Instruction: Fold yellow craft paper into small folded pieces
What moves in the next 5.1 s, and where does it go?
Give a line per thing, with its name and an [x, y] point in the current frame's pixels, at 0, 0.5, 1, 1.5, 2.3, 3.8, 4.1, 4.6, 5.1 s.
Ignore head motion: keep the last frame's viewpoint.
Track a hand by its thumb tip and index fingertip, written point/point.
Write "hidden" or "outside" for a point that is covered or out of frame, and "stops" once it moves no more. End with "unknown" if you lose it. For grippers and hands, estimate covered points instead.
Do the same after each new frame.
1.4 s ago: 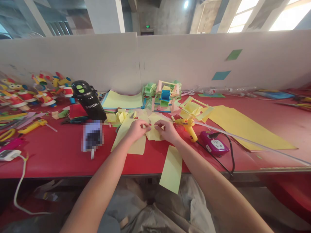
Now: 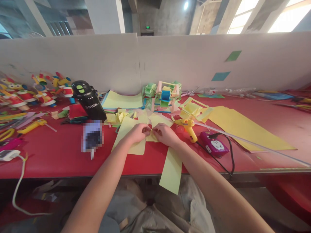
right hand: [154, 132]/[152, 133] [155, 132]/[153, 133] [154, 129]/[154, 131] [155, 127]/[155, 132] [154, 127]/[154, 130] [153, 132]/[154, 135] [154, 131]/[156, 135] [154, 131]/[156, 134] [155, 131]/[158, 135]

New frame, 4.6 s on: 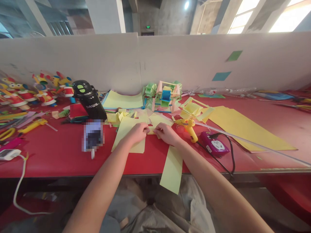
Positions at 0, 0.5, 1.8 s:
left hand: [148, 130]/[148, 134] [148, 130]/[148, 133] [153, 135]/[151, 133]

